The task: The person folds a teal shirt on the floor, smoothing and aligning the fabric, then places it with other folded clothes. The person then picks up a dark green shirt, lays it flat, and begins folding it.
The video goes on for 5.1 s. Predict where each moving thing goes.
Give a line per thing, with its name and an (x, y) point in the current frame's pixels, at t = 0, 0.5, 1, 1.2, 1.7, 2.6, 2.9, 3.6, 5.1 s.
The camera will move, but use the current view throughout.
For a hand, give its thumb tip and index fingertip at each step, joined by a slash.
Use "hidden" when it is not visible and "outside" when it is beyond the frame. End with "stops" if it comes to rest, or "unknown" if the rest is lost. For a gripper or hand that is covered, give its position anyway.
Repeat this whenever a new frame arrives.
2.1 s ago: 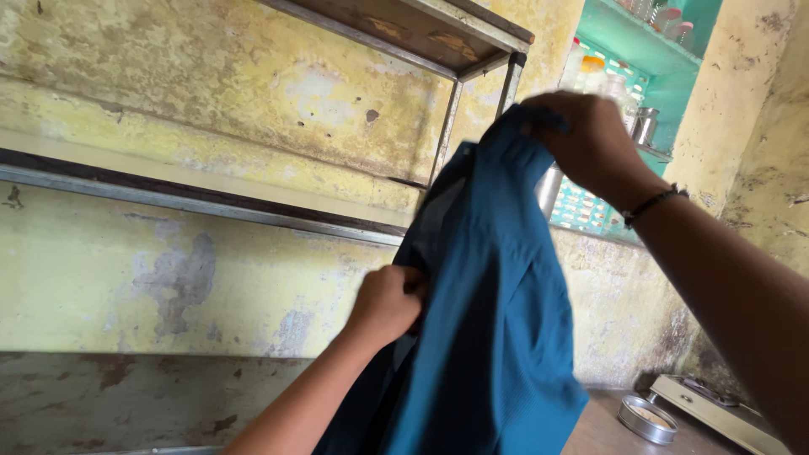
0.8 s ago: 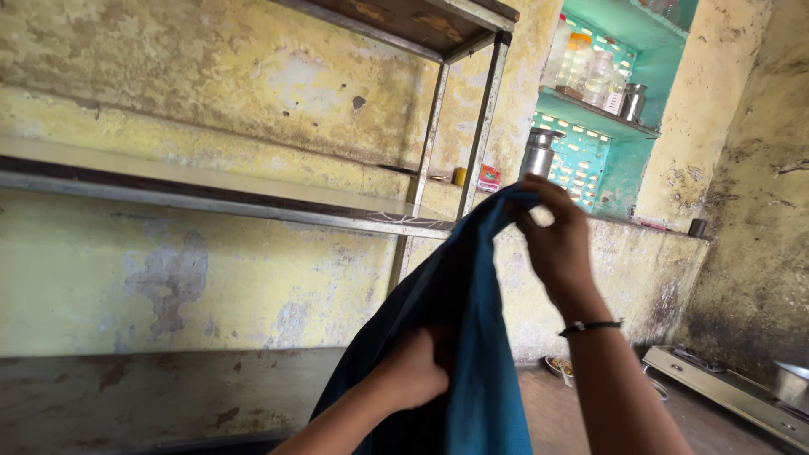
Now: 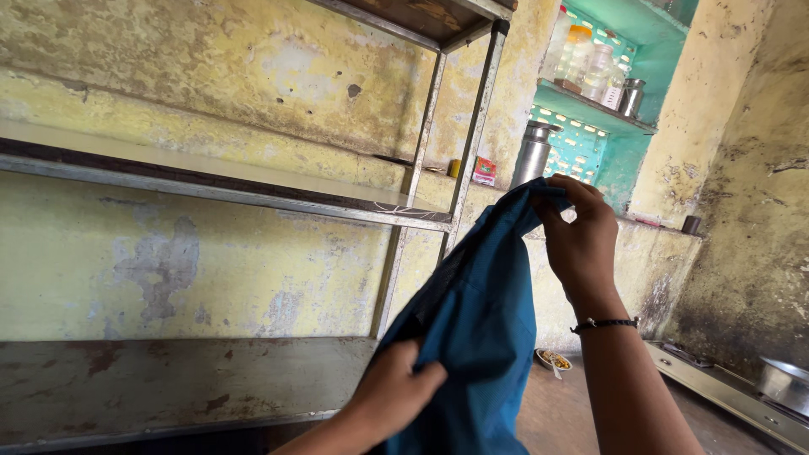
teal button-up shirt: (465, 360) (470, 358) (475, 367) (495, 357) (495, 363) (481, 372) (479, 380) (463, 371) (426, 375)
left hand: (441, 370)/(438, 364) (450, 408)/(435, 399) (414, 345)/(405, 300) (494, 435)/(491, 429) (466, 317)/(456, 294) (459, 316)/(449, 275) (474, 314)/(447, 270) (406, 364)/(409, 343) (430, 259)/(427, 256)
right hand: (538, 202)/(546, 180) (544, 205)/(544, 185) (555, 207)/(554, 193) (551, 212)/(552, 191) (530, 206)/(530, 189) (533, 207)/(538, 185) (525, 212)/(528, 191) (531, 221)/(531, 204) (450, 246)/(436, 246)

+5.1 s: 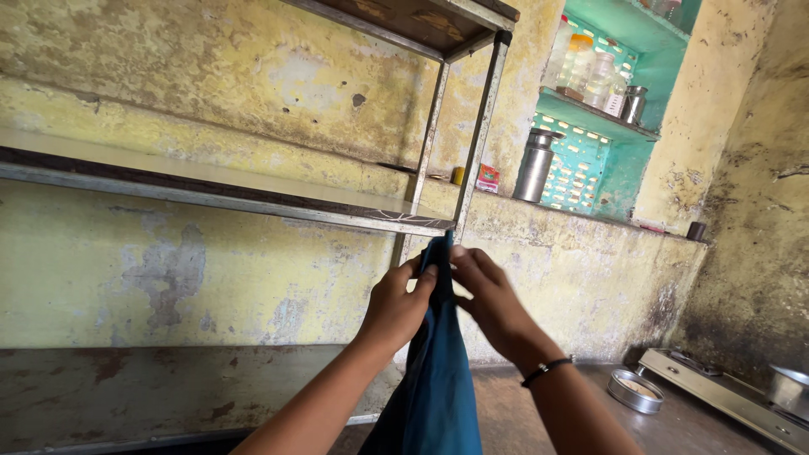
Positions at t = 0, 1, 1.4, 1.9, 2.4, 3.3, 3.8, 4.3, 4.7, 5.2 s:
teal button-up shirt: (432, 385) (430, 375) (433, 374) (425, 407) (394, 398) (375, 335) (380, 321) (359, 342) (401, 336) (419, 325)
left hand: (436, 268)/(433, 265) (415, 293)/(419, 299) (417, 269)/(424, 272) (434, 231)/(417, 224) (392, 204)/(407, 228) (408, 86)/(411, 113) (409, 80)/(400, 99) (425, 88)/(395, 90) (437, 116)/(436, 150) (449, 137)/(416, 148)
right hand: (456, 255)/(441, 256) (495, 271)/(488, 267) (463, 264)/(474, 260) (451, 247)/(431, 231) (407, 319)/(416, 263) (418, 352)/(411, 288) (386, 361)/(384, 346) (373, 289)/(409, 261) (429, 158)/(465, 104) (435, 171)/(439, 156)

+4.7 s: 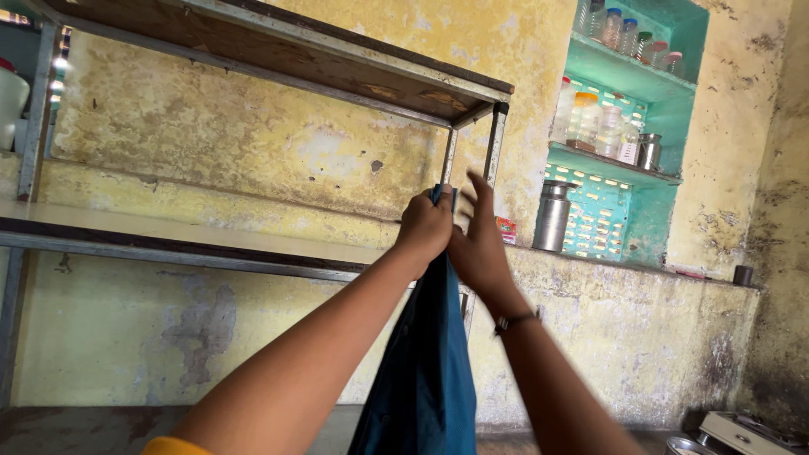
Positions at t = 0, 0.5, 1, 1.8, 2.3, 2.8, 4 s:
teal button-up shirt: (423, 379) (438, 367) (467, 360) (480, 359) (483, 349) (494, 354) (492, 351)
left hand: (446, 184)/(448, 211) (457, 202)/(430, 210) (416, 293)/(417, 322) (378, 399)/(379, 395) (385, 329)/(380, 320) (430, 331)/(427, 329) (423, 335)/(419, 340)
right hand: (441, 219)/(469, 175) (446, 231)/(450, 217) (485, 208)/(483, 194) (518, 184)/(521, 175) (517, 185)/(519, 175) (514, 188)/(521, 182) (533, 175)/(535, 166)

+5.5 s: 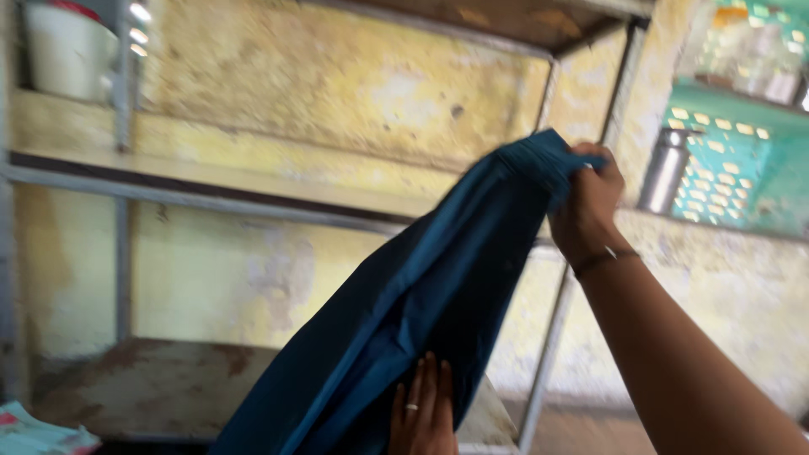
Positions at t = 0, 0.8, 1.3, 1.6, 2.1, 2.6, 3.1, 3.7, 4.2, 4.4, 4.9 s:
teal button-up shirt: (386, 348) outside outside outside outside outside outside outside outside outside outside
left hand: (447, 411)/(441, 366) outside outside outside outside outside outside outside outside outside outside
right hand: (569, 155)/(576, 145) outside outside outside outside outside outside outside outside outside outside

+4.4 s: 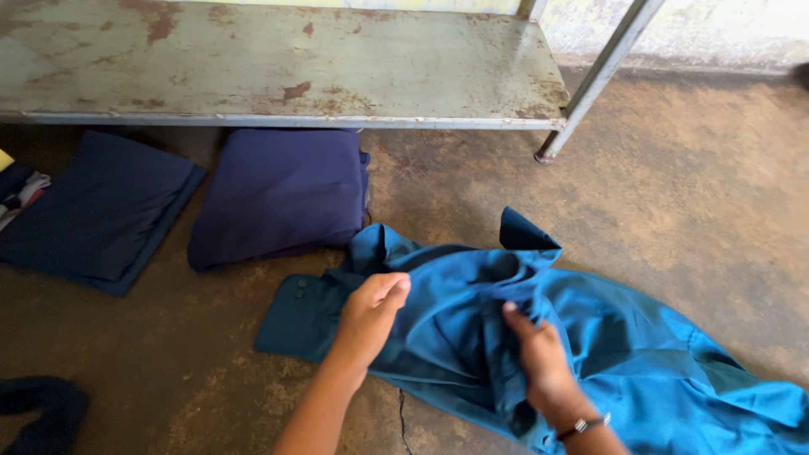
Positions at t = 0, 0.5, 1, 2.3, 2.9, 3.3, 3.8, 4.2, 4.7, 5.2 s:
teal button-up shirt: (544, 360) (550, 348) (550, 348) (556, 361) (545, 359) (542, 365) (537, 361) (536, 361) (531, 356) (523, 357)
left hand: (409, 285)/(409, 275) (341, 315)/(285, 281) (389, 240)/(396, 231) (312, 354)/(293, 350) (320, 274)/(300, 275) (332, 293)/(374, 339) (283, 287)/(256, 261) (355, 291)/(337, 302) (360, 245)/(343, 257) (436, 328)/(426, 294)
right hand: (507, 312)/(495, 320) (573, 283)/(560, 281) (571, 257)/(548, 260) (499, 293)/(477, 293) (409, 348)/(411, 302) (399, 342)/(391, 300) (334, 398)/(363, 318) (391, 394)/(408, 332) (434, 369)/(448, 318) (451, 359)/(465, 306)

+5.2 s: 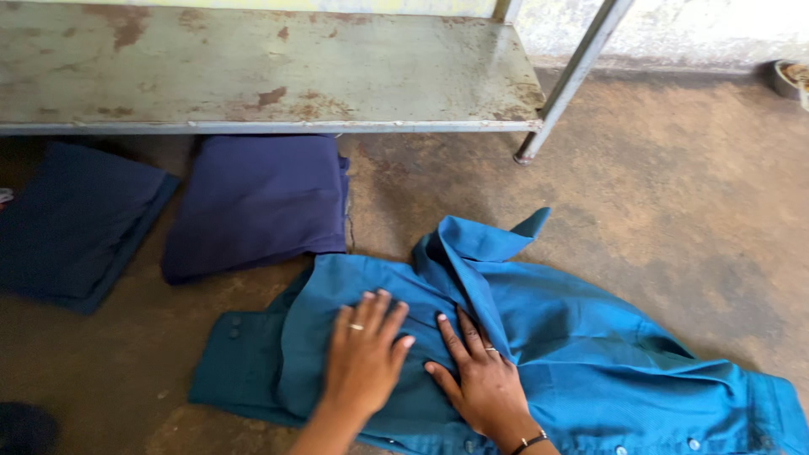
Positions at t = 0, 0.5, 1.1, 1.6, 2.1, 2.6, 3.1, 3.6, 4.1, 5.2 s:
left hand: (413, 335)/(402, 301) (476, 239)/(431, 204) (289, 318)/(308, 311) (329, 321)/(326, 294) (237, 319)/(238, 320) (249, 292)/(265, 284) (307, 328)/(296, 321) (310, 333)/(304, 338) (302, 344)/(291, 356) (239, 332)/(224, 347)
right hand: (429, 366)/(442, 311) (440, 366)/(449, 319) (456, 374)/(464, 361) (551, 370)/(549, 328) (526, 400)/(554, 356) (476, 389)/(482, 327) (437, 376)/(419, 328) (348, 410)/(335, 385) (337, 423)/(352, 365) (367, 423)/(367, 375)

